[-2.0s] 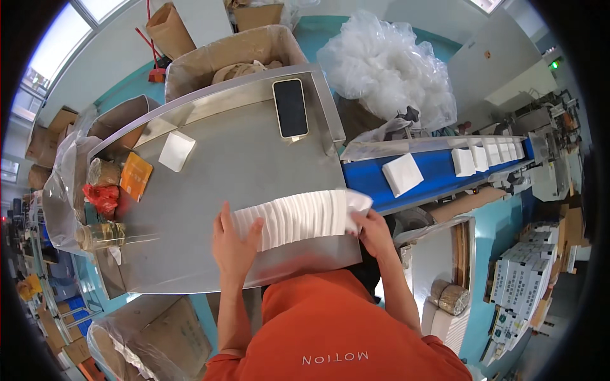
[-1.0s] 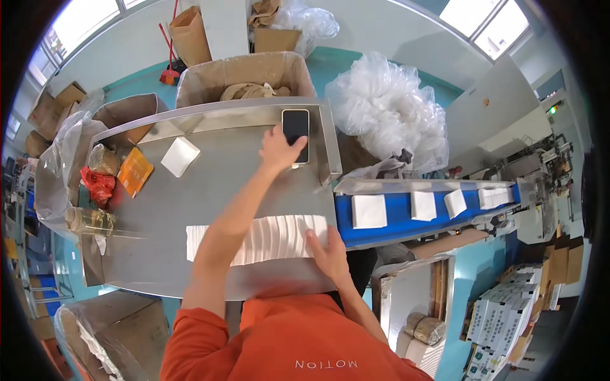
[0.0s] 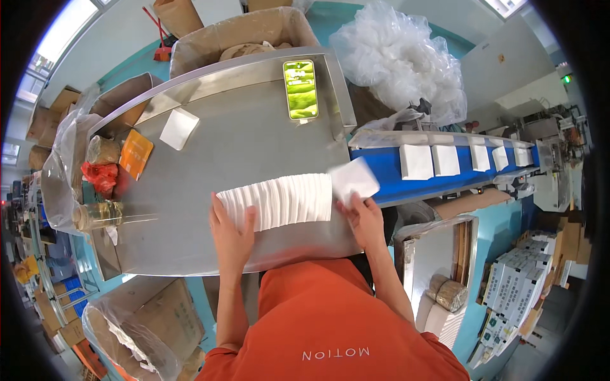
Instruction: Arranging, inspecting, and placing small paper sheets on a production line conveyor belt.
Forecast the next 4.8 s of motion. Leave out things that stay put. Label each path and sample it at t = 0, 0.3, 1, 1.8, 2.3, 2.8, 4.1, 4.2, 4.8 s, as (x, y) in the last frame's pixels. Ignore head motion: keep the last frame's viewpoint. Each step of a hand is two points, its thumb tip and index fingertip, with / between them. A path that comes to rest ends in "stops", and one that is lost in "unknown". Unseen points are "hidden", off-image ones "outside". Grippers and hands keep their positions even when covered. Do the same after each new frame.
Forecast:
short row of white folded paper sheets: (274, 202) (280, 199) (295, 196) (293, 198) (290, 203) (297, 198) (309, 196) stops
left hand: (250, 208)/(215, 193) (280, 213)/(236, 184) (295, 216)/(255, 184) (310, 219)/(275, 184) unknown
right hand: (349, 197)/(344, 194) (320, 197)/(324, 191) (337, 183)/(336, 182) (331, 189)/(325, 188) (326, 212)/(325, 206) (331, 192)/(330, 190) (361, 191)/(351, 193) (334, 192)/(332, 190) (332, 196)/(331, 193)

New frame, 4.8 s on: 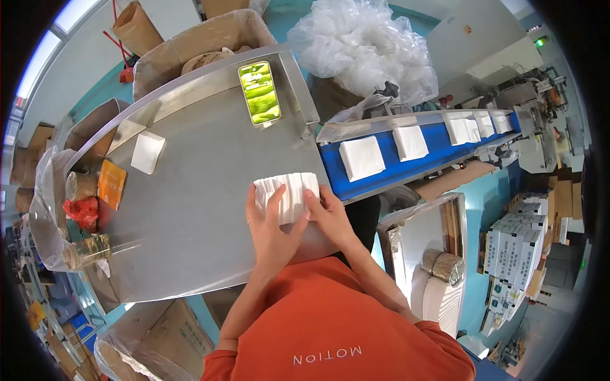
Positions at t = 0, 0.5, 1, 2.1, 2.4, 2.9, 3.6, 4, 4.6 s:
short row of white folded paper sheets: (286, 197) (278, 194) (267, 203) (301, 199) (293, 200) (302, 199) hidden hidden hidden
long row of white folded paper sheets: (450, 305) (450, 305) (450, 305) (450, 305) (450, 305) (450, 305) (450, 305) (472, 349) (473, 364)
left hand: (303, 217)/(284, 188) (290, 208)/(253, 187) (277, 215)/(241, 193) (306, 212)/(278, 186) (309, 213)/(280, 182) (309, 211)/(297, 184) (379, 198)/(392, 170) (420, 296)/(453, 271) (420, 289)/(452, 258)
right hand: (307, 195)/(307, 192) (297, 193)/(299, 190) (287, 207)/(305, 183) (339, 189)/(332, 191) (321, 201)/(317, 205) (319, 198)/(315, 201) (341, 257)/(337, 248) (416, 339)/(411, 334) (440, 368)/(441, 369)

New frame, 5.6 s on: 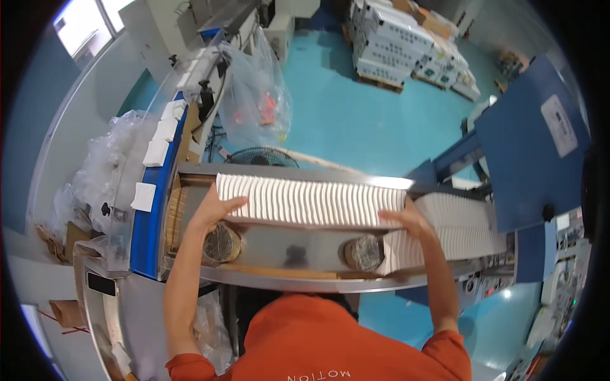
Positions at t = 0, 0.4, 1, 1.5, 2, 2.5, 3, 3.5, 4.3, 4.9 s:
long row of white folded paper sheets: (311, 203) (247, 219) (160, 347) (152, 354) (151, 353) (153, 353) (151, 352) (148, 345) (146, 346) hidden
left hand: (244, 199)/(234, 181) (193, 217)/(179, 190) outside outside outside outside outside outside outside unknown
right hand: (378, 213)/(389, 195) (373, 209)/(386, 179) (161, 314)/(156, 279) (156, 282)/(161, 281) (154, 284)/(159, 287) (156, 291)/(163, 290) (155, 291)/(163, 291) (156, 286)/(166, 286) (143, 290)/(151, 289) (155, 273)/(160, 273)

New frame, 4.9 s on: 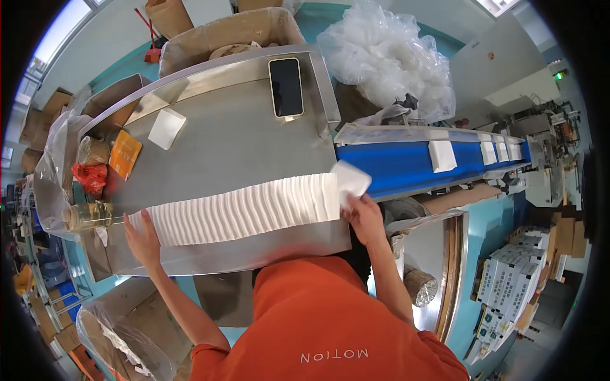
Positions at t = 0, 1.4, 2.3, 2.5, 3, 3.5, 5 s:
long row of white folded paper sheets: hidden (239, 209) (239, 207) (240, 205) (239, 207) (239, 206) (247, 197)
right hand: (351, 194)/(344, 193) (320, 193)/(317, 195) (326, 188)/(322, 191) (325, 174)/(330, 174) (341, 196)/(338, 193) (336, 193)/(331, 192) (343, 187)/(334, 189)

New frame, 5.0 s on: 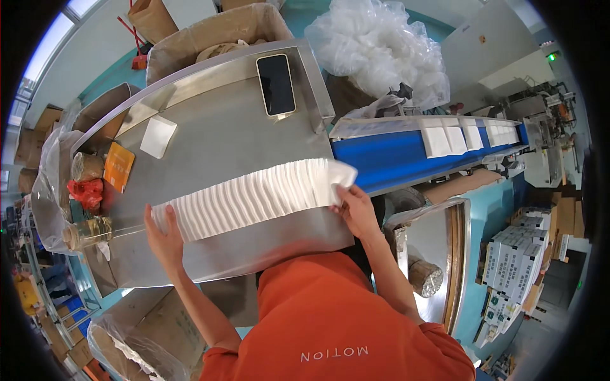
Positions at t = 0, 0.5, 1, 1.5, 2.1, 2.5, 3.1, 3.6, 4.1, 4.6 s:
long row of white folded paper sheets: (246, 200) (242, 201) (250, 198) (259, 197) (260, 198) (259, 200) (264, 198) (264, 195) stops
right hand: (342, 183)/(334, 186) (324, 200)/(320, 201) (321, 192)/(313, 196) (344, 178)/(336, 177) (324, 189)/(324, 184) (357, 180)/(347, 180) (334, 182)/(330, 182) (346, 181)/(331, 188) (324, 184)/(318, 180) (345, 181)/(339, 178)

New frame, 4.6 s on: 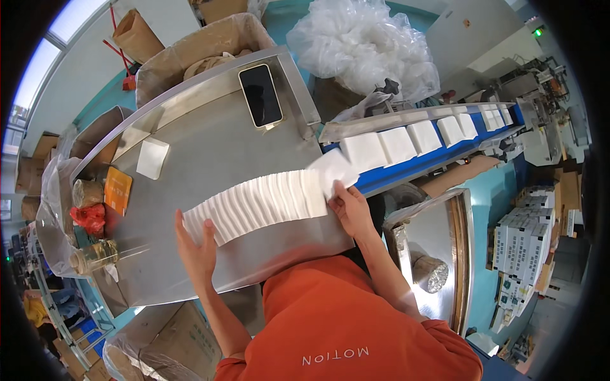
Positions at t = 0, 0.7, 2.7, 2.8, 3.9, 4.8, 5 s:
long row of white folded paper sheets: (258, 203) (265, 202) (271, 206) stops
right hand: (339, 183)/(333, 181) (324, 183)/(319, 183) (333, 189)/(325, 189) (332, 187)/(324, 188) (315, 202)/(308, 203) (302, 201)/(298, 199) (338, 185)/(332, 184)

